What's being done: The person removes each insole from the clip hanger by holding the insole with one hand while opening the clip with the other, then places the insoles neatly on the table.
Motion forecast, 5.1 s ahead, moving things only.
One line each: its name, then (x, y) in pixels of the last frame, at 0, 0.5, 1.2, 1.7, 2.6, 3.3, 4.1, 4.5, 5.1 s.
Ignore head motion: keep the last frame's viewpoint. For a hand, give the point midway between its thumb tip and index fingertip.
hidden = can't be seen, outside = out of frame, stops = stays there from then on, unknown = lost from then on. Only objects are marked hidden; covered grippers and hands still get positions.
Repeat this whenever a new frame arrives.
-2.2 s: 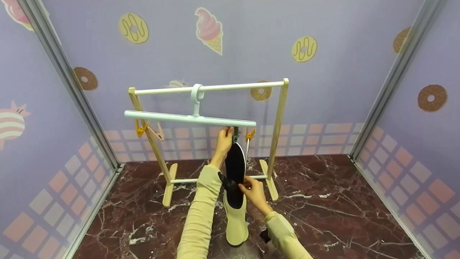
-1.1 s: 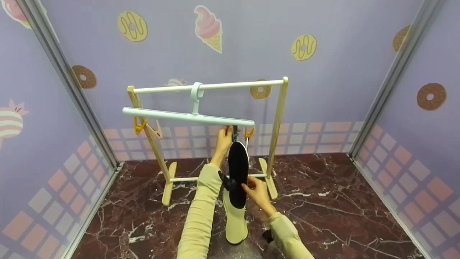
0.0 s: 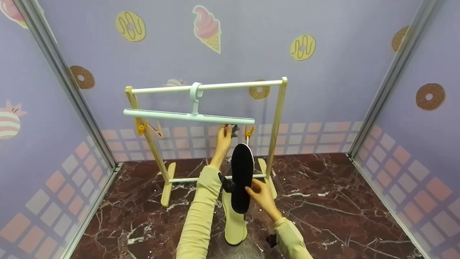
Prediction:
black insole: (242, 178) (241, 182) (240, 185) (239, 191) (237, 199) (237, 204) (235, 206) stops
right hand: (243, 181) (243, 184) (244, 187) (243, 192) (243, 197) (243, 199) (240, 203) (238, 203) (239, 207)

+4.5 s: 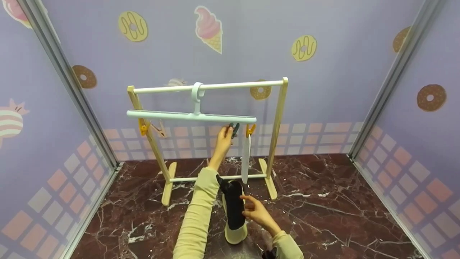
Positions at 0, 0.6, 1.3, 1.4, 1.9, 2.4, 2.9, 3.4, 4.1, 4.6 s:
right hand: (239, 202) (240, 206) (240, 209) (240, 208) (238, 215) (238, 217) (238, 219) (239, 222) stops

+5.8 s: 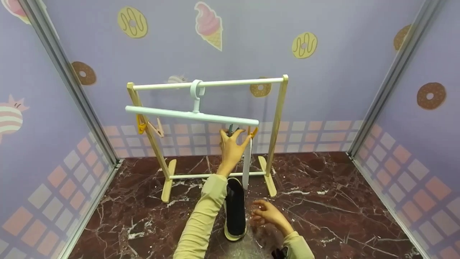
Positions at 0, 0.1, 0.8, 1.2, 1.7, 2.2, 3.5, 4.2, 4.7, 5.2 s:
black insole with white edge: (247, 163) (247, 163) (248, 171) (252, 176) (254, 177) (255, 178) (252, 180) (253, 182) stops
right hand: (251, 205) (251, 205) (252, 203) (255, 197) (255, 194) (254, 195) (255, 201) stops

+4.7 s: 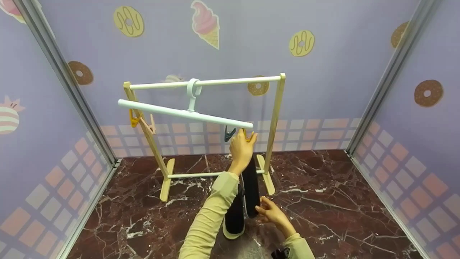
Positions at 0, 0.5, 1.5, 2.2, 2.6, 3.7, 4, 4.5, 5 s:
black insole with white edge: (250, 182) (251, 183) (252, 184) (253, 186) (254, 186) (260, 187) stops
right hand: (253, 202) (252, 202) (257, 200) (259, 202) (258, 203) (263, 205) stops

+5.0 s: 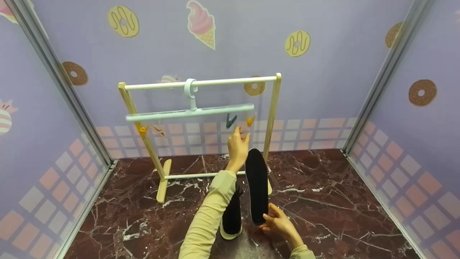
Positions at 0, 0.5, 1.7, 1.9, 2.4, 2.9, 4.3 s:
black insole with white edge: (257, 186) (256, 186) (256, 184) (256, 183) (253, 183) (247, 186) (241, 192)
left hand: (244, 128) (240, 129) (227, 138) (225, 140) (220, 145) (218, 151) (213, 174)
right hand: (261, 206) (260, 208) (262, 209) (262, 208) (260, 206) (258, 205) (249, 207)

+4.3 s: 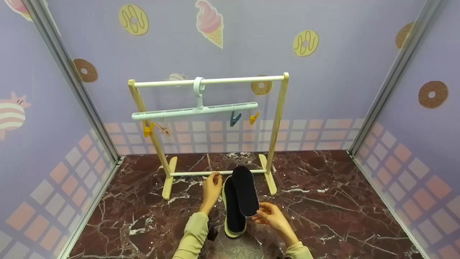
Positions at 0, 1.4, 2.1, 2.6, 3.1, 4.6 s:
black insole with white edge: (246, 191) (240, 195) (238, 196) (237, 197) (236, 199) (236, 203)
right hand: (253, 205) (248, 207) (245, 204) (244, 207) (243, 211) (243, 218)

